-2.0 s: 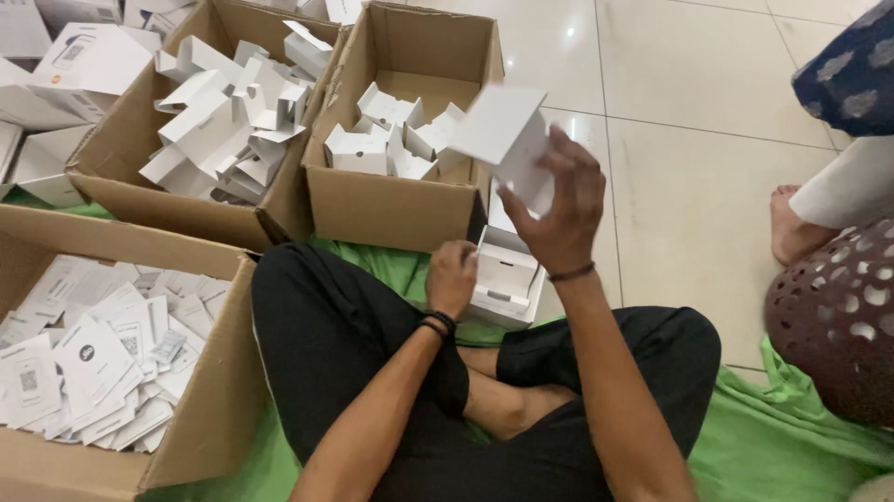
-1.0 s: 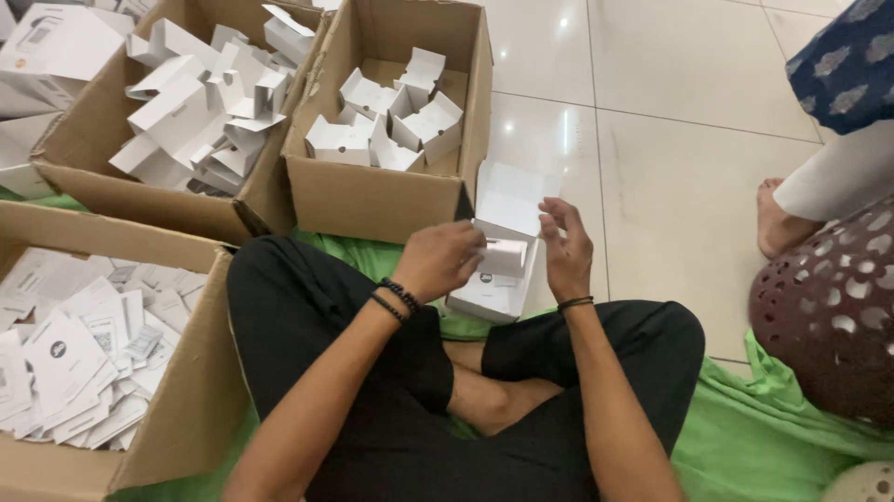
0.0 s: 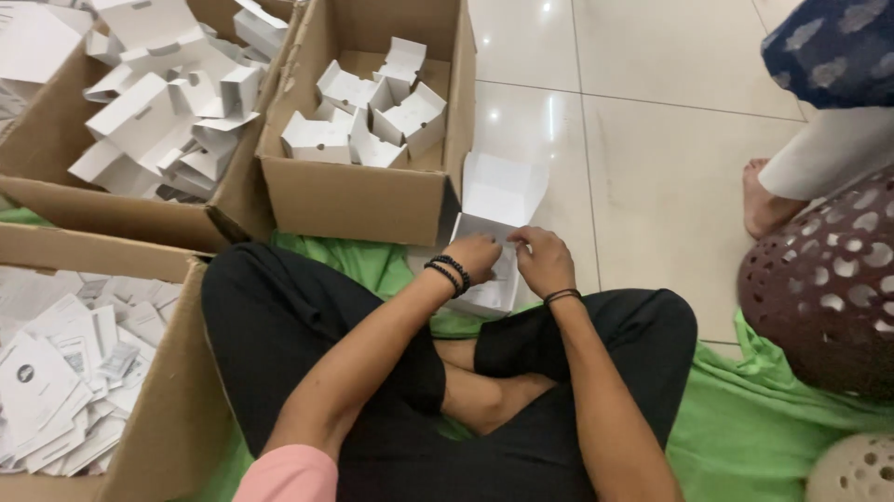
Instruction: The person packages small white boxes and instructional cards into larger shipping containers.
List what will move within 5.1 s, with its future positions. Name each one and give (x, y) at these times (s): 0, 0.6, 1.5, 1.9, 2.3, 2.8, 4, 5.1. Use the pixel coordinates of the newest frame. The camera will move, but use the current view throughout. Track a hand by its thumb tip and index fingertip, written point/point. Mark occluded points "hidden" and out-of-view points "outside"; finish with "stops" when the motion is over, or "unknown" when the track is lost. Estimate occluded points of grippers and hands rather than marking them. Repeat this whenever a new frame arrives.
white product box: (489, 251) (476, 251) (479, 255) (481, 249) (487, 252) (487, 252) (486, 235) (457, 307)
white instruction cards: (489, 283) (465, 278) (478, 255) (420, 222) (323, 244) (91, 336) (31, 406) (31, 406)
left hand: (488, 276)/(490, 260) (476, 271)/(476, 267) (462, 248)/(469, 235) (400, 234)/(402, 223) (282, 276)/(272, 260) outside (441, 209)/(457, 207) (457, 236)/(455, 219)
right hand: (520, 243)/(513, 238) (500, 248)/(500, 237) (484, 281)/(475, 259) (481, 274)/(479, 267) (353, 244)/(351, 255) (71, 309)/(88, 266) (510, 244)/(515, 246) (567, 226)/(545, 229)

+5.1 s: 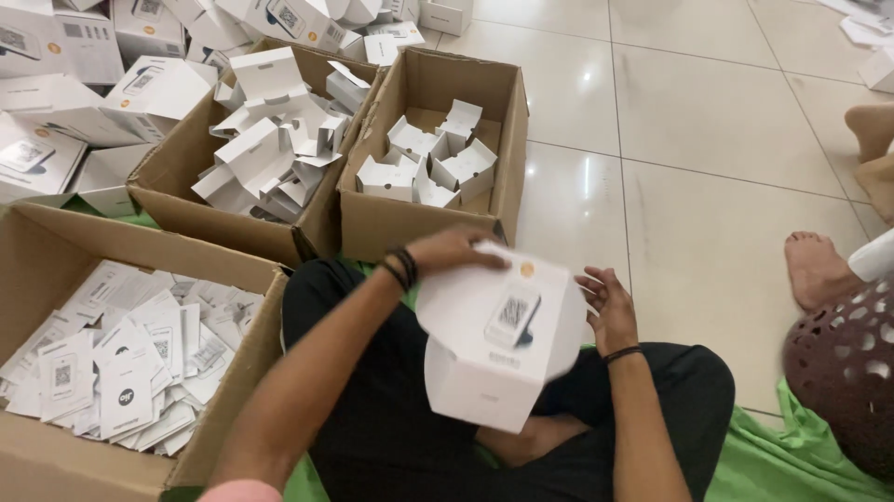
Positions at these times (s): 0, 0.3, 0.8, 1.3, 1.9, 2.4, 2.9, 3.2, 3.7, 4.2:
white product box: hidden hidden hidden hidden (663, 65) (663, 65) (651, 205) (600, 229) (595, 257) (587, 296)
left hand: (504, 267)/(501, 251) outside (533, 245)/(535, 242) (525, 299)/(520, 293) (537, 286)/(533, 268) (535, 291)/(530, 274) (547, 264)/(541, 252) (538, 258)/(523, 250) (550, 290)/(545, 238) (545, 291)/(531, 295)
right hand: (610, 269)/(587, 271) (596, 267)/(570, 272) (581, 269)/(560, 273) (572, 269)/(556, 273) (609, 264)/(632, 251) (640, 283)/(667, 274) (613, 246)/(646, 212) (599, 257)/(614, 239) (602, 287)/(626, 261) (601, 295)/(611, 267)

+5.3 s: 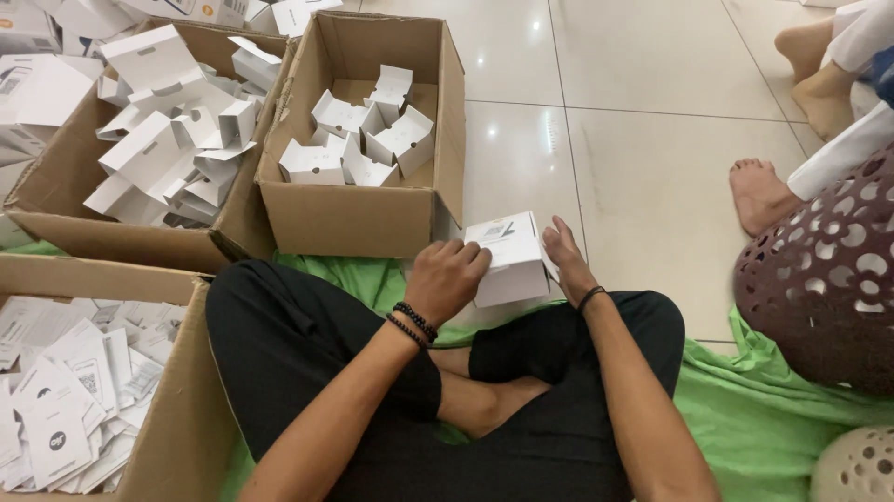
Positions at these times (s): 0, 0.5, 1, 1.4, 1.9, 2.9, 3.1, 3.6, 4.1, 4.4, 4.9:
white product box: (506, 258) (496, 252) (478, 262) (485, 256) (482, 271) (458, 263) stops
small white cardboard insert: hidden hidden (475, 262) (488, 267) (485, 218) (379, 131) stops
large folded white insert: hidden hidden hidden hidden (484, 273) (484, 273) (472, 282) (448, 217) (160, 133) (43, 166) (26, 155)
left hand: (474, 263)/(474, 263) (470, 217)/(473, 218) (469, 151)/(476, 133) (458, 287)/(475, 241) (462, 261)/(459, 203) (363, 182)/(355, 154) (435, 241)/(439, 233) (423, 246)/(401, 199) (152, 164)/(93, 134) outside (87, 187)/(51, 163)
right hand: (549, 229)/(557, 217) (543, 255)/(548, 246) (485, 312)/(479, 305) (482, 314)/(483, 311) (476, 315)/(477, 308) (442, 177)/(444, 161) (474, 265)/(474, 252) (475, 208)/(475, 168) (208, 157)/(186, 138) (105, 156)/(35, 134) (295, 204)/(277, 191)

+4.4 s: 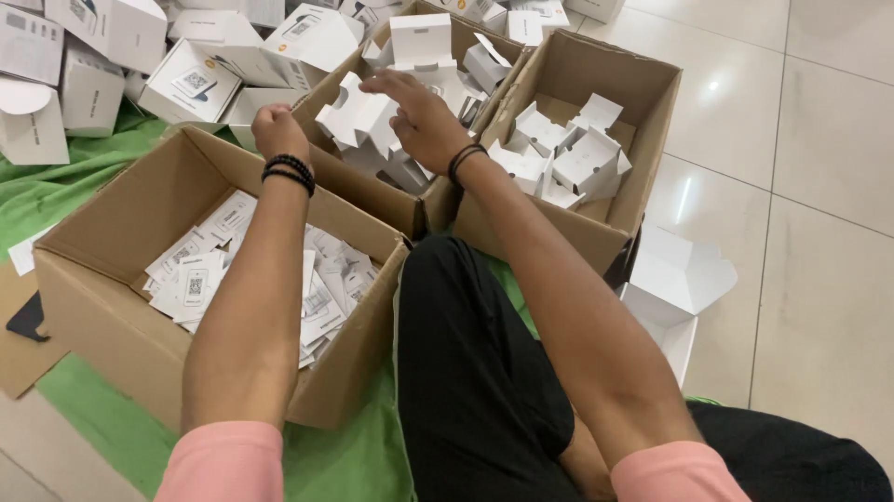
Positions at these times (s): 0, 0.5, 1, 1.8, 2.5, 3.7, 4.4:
white product box: (664, 314) (664, 314) (664, 314) (631, 315) (641, 318) (632, 320) (632, 320)
large folded white insert: (356, 114) (337, 100) (331, 112) (321, 102) stops
white QR code card: hidden hidden hidden hidden (596, 326) (280, 236) (273, 239)
white Jio logo card: (639, 343) (639, 343) (639, 343) (624, 329) (613, 320) (342, 160) (282, 273)
left hand: (278, 106)/(290, 104) (345, 134)/(332, 107) (376, 120)/(379, 107) (622, 326)/(633, 313) (623, 324)/(633, 304) (220, 225)/(223, 222) (517, 253)/(514, 220)
right hand: (397, 119)/(364, 88) (517, 207)/(507, 190) (668, 274)/(661, 257) (601, 327)/(613, 307) (624, 333)/(631, 304) (365, 174)/(362, 169) (638, 224)/(642, 215)

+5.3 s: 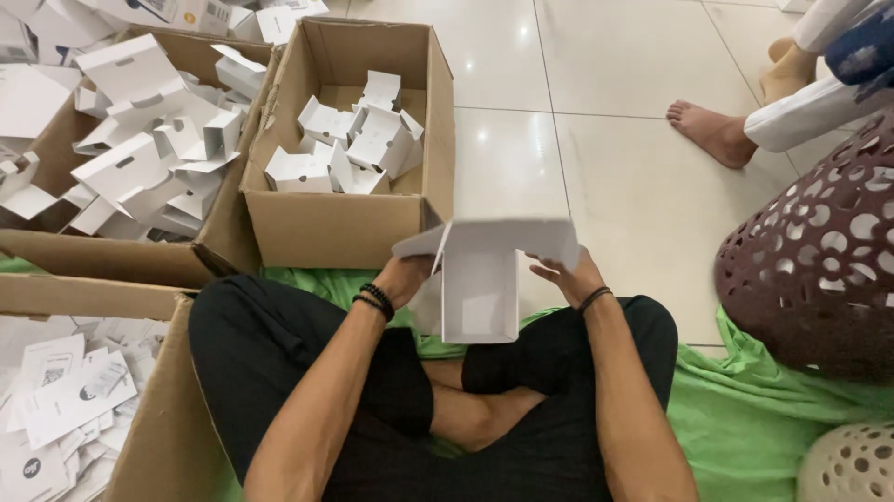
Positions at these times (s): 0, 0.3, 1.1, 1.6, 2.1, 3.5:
white product box: (481, 276) (482, 317) (449, 233) hidden hidden hidden
large folded white insert: (21, 185) (21, 185) (21, 185) (21, 185) (44, 169) (10, 130)
brown carton of large inserts: (133, 156) (133, 156) (133, 156) (133, 156) (136, 126) (131, 127)
left hand: (440, 252)/(442, 241) (419, 233)/(440, 229) (404, 193)/(377, 162) outside (46, 148)/(38, 158) (13, 147)/outside
right hand: (541, 256)/(539, 243) (520, 259)/(515, 244) (563, 169)/(544, 150) (343, 206)/(337, 204) (211, 216)/(213, 187) (244, 169)/(254, 111)

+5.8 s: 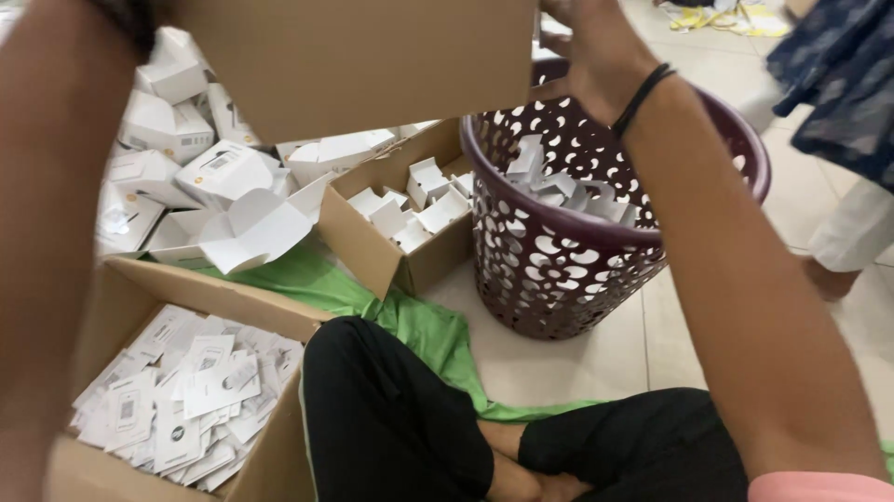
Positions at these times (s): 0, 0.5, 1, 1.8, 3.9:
brown carton of large inserts: (356, 59) (538, 79) (596, 72) (591, 100) hidden
right hand: outside (667, 39)/(664, 23) (729, 44)/(746, 1) (704, 131)/(718, 99) unknown

